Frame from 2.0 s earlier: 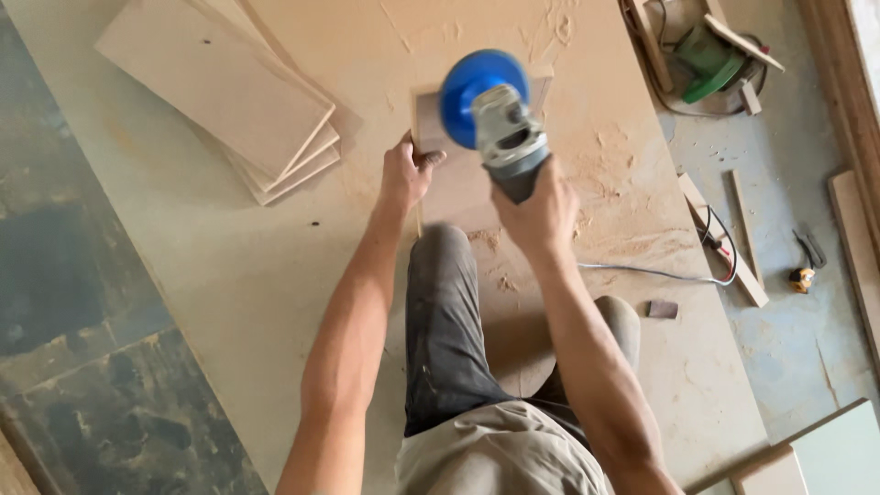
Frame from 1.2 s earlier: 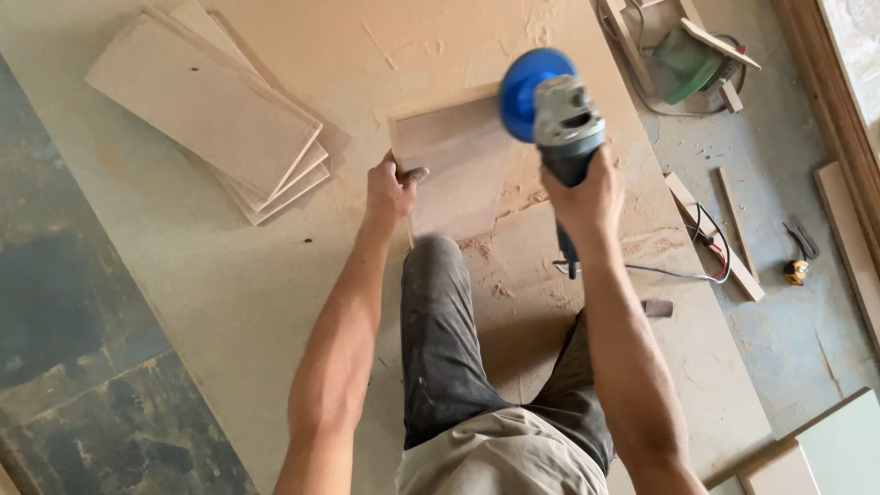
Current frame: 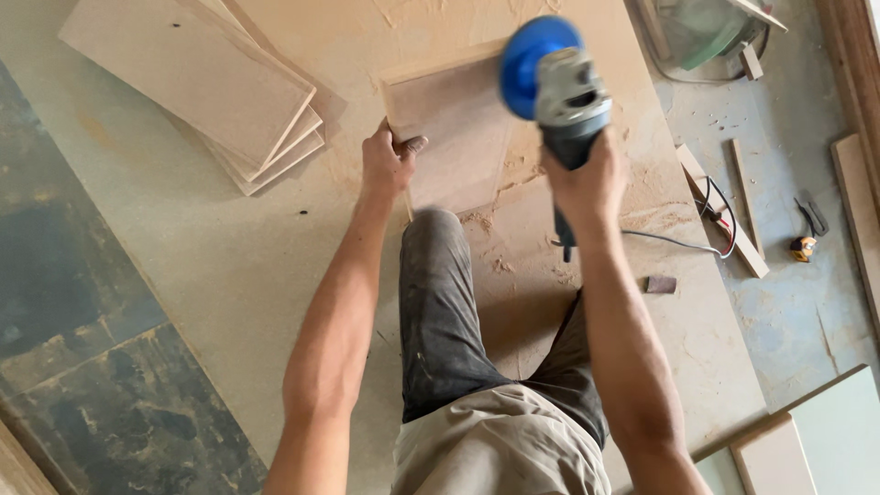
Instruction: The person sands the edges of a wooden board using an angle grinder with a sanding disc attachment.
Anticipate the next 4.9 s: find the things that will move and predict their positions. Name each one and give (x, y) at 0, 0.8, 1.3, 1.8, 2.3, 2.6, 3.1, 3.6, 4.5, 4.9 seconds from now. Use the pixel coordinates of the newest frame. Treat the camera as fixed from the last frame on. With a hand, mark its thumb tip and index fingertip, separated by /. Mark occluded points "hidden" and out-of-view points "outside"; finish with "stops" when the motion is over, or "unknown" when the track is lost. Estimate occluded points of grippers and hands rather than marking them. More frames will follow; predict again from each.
angle grinder with blue sanding disc: (572, 110) (454, 133) (592, 106) (475, 128) (469, 124) (587, 108) (576, 125) (454, 136) (611, 130) (484, 147)
right hand: (547, 148)/(582, 128) (449, 170)/(486, 128) (561, 138)/(599, 112) (472, 166)/(506, 131) (470, 163)/(504, 127) (556, 139)/(600, 110) (543, 159)/(588, 129) (456, 174)/(487, 125) (578, 152)/(605, 136) (478, 182)/(515, 144)

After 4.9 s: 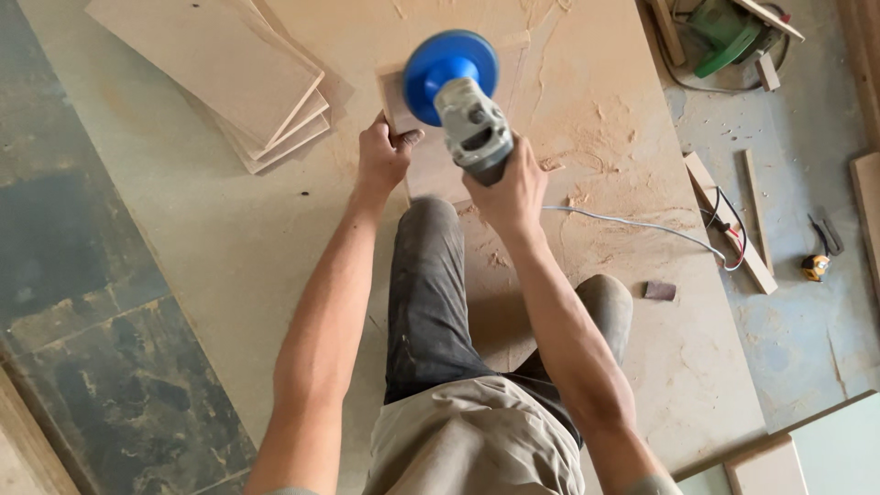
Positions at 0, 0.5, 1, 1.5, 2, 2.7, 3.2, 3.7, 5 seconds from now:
angle grinder with blue sanding disc: (477, 135) (605, 115) (490, 136) (621, 113) (614, 141) (448, 146) (607, 125) (485, 145) (472, 145)
rectangular wooden board: (443, 131) (452, 119) (454, 131) (456, 120) (460, 117) (485, 114) (455, 113) (446, 134) (442, 135)
right hand: (471, 170)/(509, 133) (567, 138)/(604, 116) (480, 175)/(521, 145) (587, 148)/(626, 124) (611, 141)/(598, 145) (456, 195)/(491, 153) (571, 163)/(612, 131) (477, 190)/(517, 165) (458, 176)/(498, 153)

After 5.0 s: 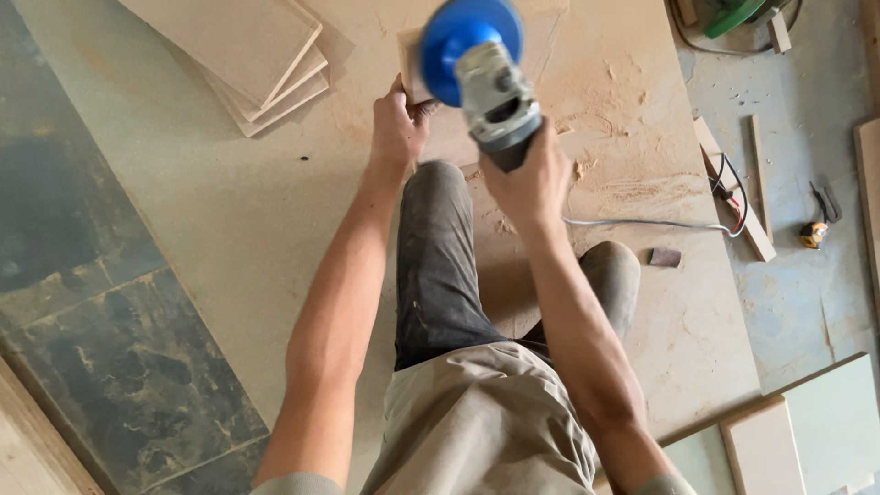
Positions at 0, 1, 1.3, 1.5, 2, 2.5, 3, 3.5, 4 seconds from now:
angle grinder with blue sanding disc: (499, 110) (597, 105) (501, 115) (576, 110) (652, 116) (618, 133) (620, 146) (640, 185) (658, 200)
rectangular wooden board: (461, 99) (475, 93) (483, 94) (474, 96) (486, 88) (482, 91) (473, 89) (446, 83) (434, 84)
left hand: (435, 101)/(423, 89) (442, 101)/(431, 87) (446, 104)/(434, 91) (444, 104)/(434, 86) (444, 108)/(433, 92) (441, 107)/(428, 93) (437, 106)/(419, 106) (415, 107)/(396, 94) (400, 108)/(380, 103)
right hand: (482, 144)/(526, 119) (553, 130)/(605, 101) (495, 146)/(536, 105) (545, 133)/(591, 105) (619, 134)/(644, 116) (627, 138)/(599, 134) (593, 157)/(595, 148) (642, 189)/(623, 179) (669, 214)/(629, 185)

